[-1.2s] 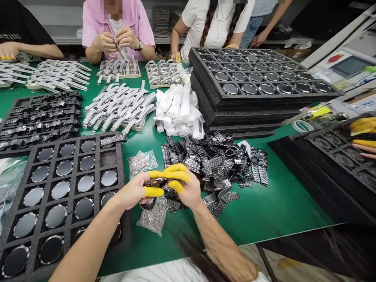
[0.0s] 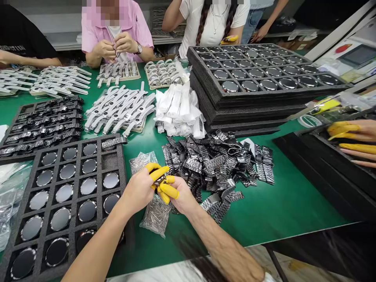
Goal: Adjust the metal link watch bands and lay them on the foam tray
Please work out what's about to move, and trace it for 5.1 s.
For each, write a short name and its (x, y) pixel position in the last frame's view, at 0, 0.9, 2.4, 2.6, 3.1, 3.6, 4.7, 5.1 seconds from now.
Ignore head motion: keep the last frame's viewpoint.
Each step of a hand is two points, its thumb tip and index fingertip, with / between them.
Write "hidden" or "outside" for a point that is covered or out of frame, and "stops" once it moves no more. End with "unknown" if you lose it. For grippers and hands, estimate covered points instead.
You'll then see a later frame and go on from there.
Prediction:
round watch with black link band: (160, 180) (160, 177) (157, 175) (113, 149) (115, 154) hidden (114, 160) (114, 160)
black metal link band: hidden hidden hidden hidden (215, 163) (237, 208) (145, 179) (167, 180)
left hand: (148, 182)/(168, 169) (162, 183)/(172, 171) (162, 172)/(157, 155) (119, 149)/(113, 142) (117, 150)/(113, 146) (146, 180)/(143, 158) (150, 159)/(151, 167) (168, 174)/(165, 178)
right hand: (161, 185)/(161, 192) (165, 176)/(164, 183) (164, 182)/(163, 174) (201, 166)/(199, 157) (214, 159)/(214, 157) (266, 202)/(240, 188) (163, 190)/(165, 194) (176, 177)/(177, 177)

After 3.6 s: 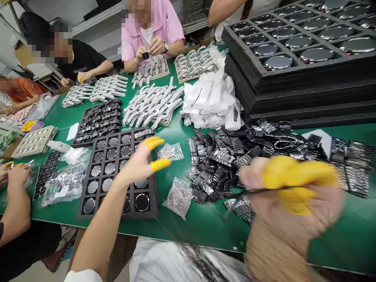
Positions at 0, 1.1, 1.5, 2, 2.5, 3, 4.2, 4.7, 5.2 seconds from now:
black metal link band: (256, 190) (168, 164) (189, 167) (188, 163) (188, 171) (207, 165) (186, 167) stops
round black watch case: (141, 162) (141, 162) (141, 162) (141, 162) (141, 162) (142, 162) (179, 160) stops
left hand: (168, 162)/(167, 144) (172, 145)/(174, 152) (189, 159)/(187, 164) (187, 159)/(184, 165) (186, 166)/(187, 173) (140, 163)/(139, 165) (173, 167)/(192, 158) (180, 169)/(194, 157) (184, 171)/(194, 163)
right hand: (293, 185)/(262, 171) (186, 176)/(186, 179) (199, 165)/(200, 166) (192, 167)/(192, 164) (188, 175)/(183, 165) (218, 155)/(215, 155) (182, 167)/(183, 176) (188, 163)/(186, 171) (185, 166)/(186, 174)

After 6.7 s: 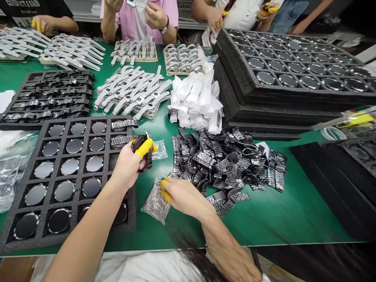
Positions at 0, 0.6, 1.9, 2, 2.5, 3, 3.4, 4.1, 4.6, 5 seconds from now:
black metal link band: (148, 159) (166, 154) (171, 164) (171, 163) (172, 166) (170, 167) (168, 169) (170, 167) (172, 171) (175, 168)
round black watch case: (140, 144) (158, 159) (163, 166) (162, 165) (164, 168) (164, 168) (166, 164) (167, 160) (169, 164) (169, 162)
left hand: (158, 141)/(150, 145) (165, 162)/(167, 151) (169, 169)/(172, 157) (169, 168)/(172, 157) (177, 176)/(178, 166) (181, 173)/(177, 167) (155, 168)/(178, 158) (163, 170)/(179, 156) (175, 173)/(184, 165) (170, 164)/(170, 144)
right hand: (165, 191)/(166, 194) (187, 168)/(185, 166) (182, 161)/(180, 169) (182, 159)/(179, 166) (178, 169)/(173, 155) (180, 167)/(174, 163) (175, 175)/(167, 180) (177, 167)/(172, 172) (177, 169)/(172, 173) (178, 173)/(170, 156)

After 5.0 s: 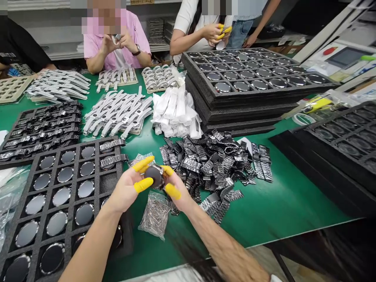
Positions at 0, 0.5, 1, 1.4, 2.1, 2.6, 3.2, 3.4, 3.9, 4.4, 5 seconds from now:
black metal link band: (164, 180) (158, 175) (117, 175) (116, 180) stops
round black watch case: (153, 176) (147, 177) (106, 178) (109, 184) stops
black metal link band: hidden hidden hidden (209, 167) (173, 169) (139, 171) (144, 174) (145, 172) (151, 170) (164, 181) (163, 180)
left hand: (153, 178)/(155, 158) (135, 177)/(149, 174) (98, 180)/(110, 176) (102, 195)/(109, 176) (184, 215)/(188, 187) (141, 160)/(150, 164) (151, 169)/(153, 171) (150, 168)/(153, 173) (149, 166)/(150, 171) (159, 173)/(163, 171) (162, 179)/(168, 184)
right hand: (163, 186)/(156, 169) (160, 181)/(157, 169) (206, 171)/(202, 159) (209, 169)/(205, 163) unknown

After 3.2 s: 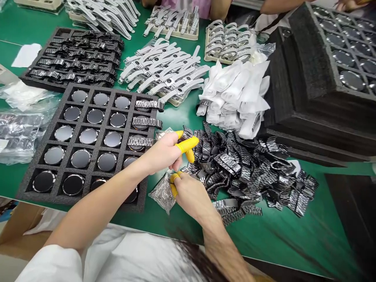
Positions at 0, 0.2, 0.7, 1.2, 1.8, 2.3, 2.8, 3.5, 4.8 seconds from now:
black metal link band: (181, 147) (183, 145) (187, 145) (199, 163) (202, 162) (234, 179) (219, 181) (206, 179) (197, 171)
round black watch case: (131, 164) (131, 164) (131, 164) (131, 164) (131, 164) (132, 164) (133, 165) (187, 143) (191, 154)
left hand: (194, 144)/(194, 148) (193, 143)/(192, 150) (192, 141)/(190, 147) (201, 153)/(200, 152) (210, 162)/(203, 168) (190, 163)/(189, 150) (132, 170)/(127, 171) (201, 146)/(192, 142) (194, 171)/(213, 163)
right hand: (177, 185)/(175, 186) (180, 183)/(181, 188) (192, 172)/(186, 173) (206, 166)/(205, 164) (205, 167)/(203, 168) (243, 181)/(232, 178) (233, 177)/(229, 172) (216, 168)/(201, 169) (202, 166)/(191, 170)

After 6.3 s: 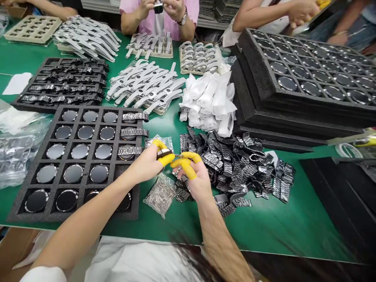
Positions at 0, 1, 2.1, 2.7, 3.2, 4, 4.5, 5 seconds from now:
black metal link band: (179, 168) (174, 165) (183, 169) (180, 163) (169, 168) (176, 165) (176, 164) (177, 168)
round black watch case: (164, 154) (159, 146) (170, 164) (169, 163) (164, 154) (170, 157) (170, 155) (172, 159)
left hand: (174, 158)/(168, 154) (172, 150)/(171, 147) (181, 170)/(183, 162) (181, 172)/(182, 163) (167, 158)/(176, 150) (160, 164)/(181, 156) (164, 164)/(182, 152) (178, 169)/(187, 160)
right hand: (182, 161)/(180, 157) (170, 168)/(169, 168) (190, 166)/(191, 168) (182, 164)/(182, 153) (195, 161)/(184, 166) (179, 167)/(174, 175) (184, 162)/(177, 169) (180, 163)/(177, 169)

